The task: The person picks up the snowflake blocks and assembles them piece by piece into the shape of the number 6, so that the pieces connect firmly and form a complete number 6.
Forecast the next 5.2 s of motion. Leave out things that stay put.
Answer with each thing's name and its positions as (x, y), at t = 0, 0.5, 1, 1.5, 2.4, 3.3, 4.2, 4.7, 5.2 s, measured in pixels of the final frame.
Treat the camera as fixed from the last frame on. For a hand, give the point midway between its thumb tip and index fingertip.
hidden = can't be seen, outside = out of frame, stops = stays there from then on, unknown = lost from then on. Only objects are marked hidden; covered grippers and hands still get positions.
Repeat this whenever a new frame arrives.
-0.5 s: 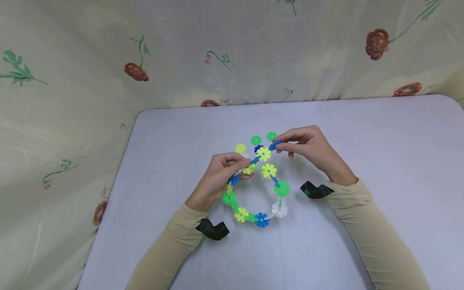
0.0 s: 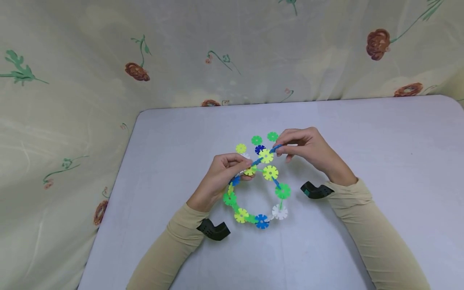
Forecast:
multicolored snowflake block assembly: (256, 193) (257, 194) (259, 172) (260, 167) (259, 176) (260, 178) stops
blue snowflake block: (276, 148) (275, 150) (257, 130) (249, 127) (240, 142) (242, 144) (244, 145) stops
green snowflake block: hidden hidden hidden hidden (283, 137) hidden (292, 144) (296, 145) (296, 146)
left hand: (255, 163) (257, 165) (248, 153) (243, 148) (243, 152) (245, 154) stops
right hand: (278, 150) (277, 151) (272, 141) (273, 152) (270, 161) (281, 144) (288, 141) (294, 145) (297, 147)

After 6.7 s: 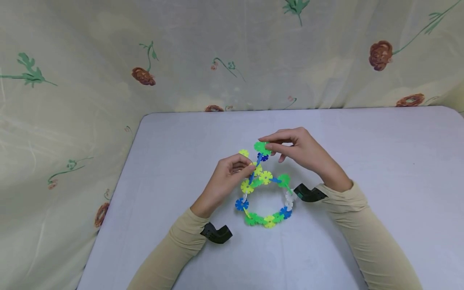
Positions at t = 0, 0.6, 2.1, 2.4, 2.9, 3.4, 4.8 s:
blue snowflake block: (260, 160) (259, 162) (248, 155) (245, 162) stops
green snowflake block: (264, 149) (264, 153) (249, 145) (246, 153) stops
dark blue snowflake block: (263, 156) (263, 156) (263, 156) (263, 156) (263, 156) (263, 156) (258, 147)
left hand: (259, 166) (259, 168) (249, 157) stops
right hand: (266, 146) (266, 151) (267, 171) (264, 176) (265, 169) (269, 157) (264, 145)

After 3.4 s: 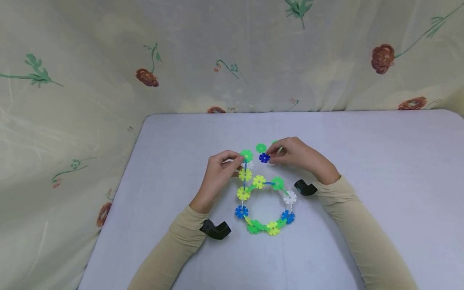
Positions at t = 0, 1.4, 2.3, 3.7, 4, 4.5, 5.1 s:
dark blue snowflake block: (265, 158) (260, 149) (255, 155) stops
green snowflake block: (275, 144) (275, 144) (275, 144) (277, 144) (278, 147) (269, 145) (263, 149)
right hand: (271, 158) (266, 147) (262, 154) (278, 146) (279, 147) (272, 143) (267, 145)

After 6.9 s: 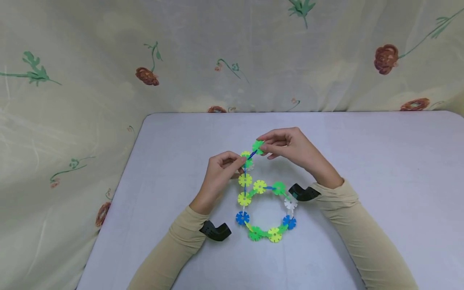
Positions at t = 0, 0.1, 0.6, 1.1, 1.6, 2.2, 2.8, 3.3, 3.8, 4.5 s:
green snowflake block: (262, 148) (262, 148) (262, 148) (262, 148) (265, 150) (272, 136) (269, 142) (268, 141) (264, 145) (264, 148)
left hand: (250, 160) (249, 159) (249, 159) (249, 159) (249, 159) (249, 159) (252, 148) (258, 149) stops

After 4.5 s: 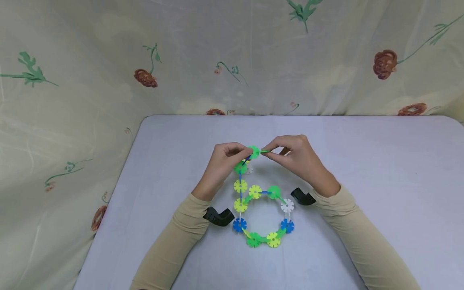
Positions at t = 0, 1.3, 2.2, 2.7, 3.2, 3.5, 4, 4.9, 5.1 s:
white snowflake block: (249, 169) (249, 169) (252, 169) (266, 164) (274, 151) stops
right hand: (267, 154) (258, 167) (258, 165) (270, 160) (278, 148) (277, 148) stops

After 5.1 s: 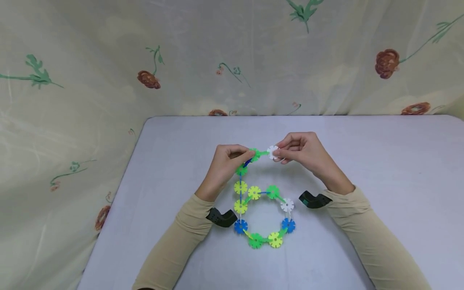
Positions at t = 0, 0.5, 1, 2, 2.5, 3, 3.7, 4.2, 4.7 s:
yellow snowflake block: hidden hidden hidden hidden hidden (257, 163) (281, 154) stops
right hand: (277, 151) (277, 154) (276, 155) (263, 156) (252, 158) (262, 158) (284, 154) (290, 154) (285, 155)

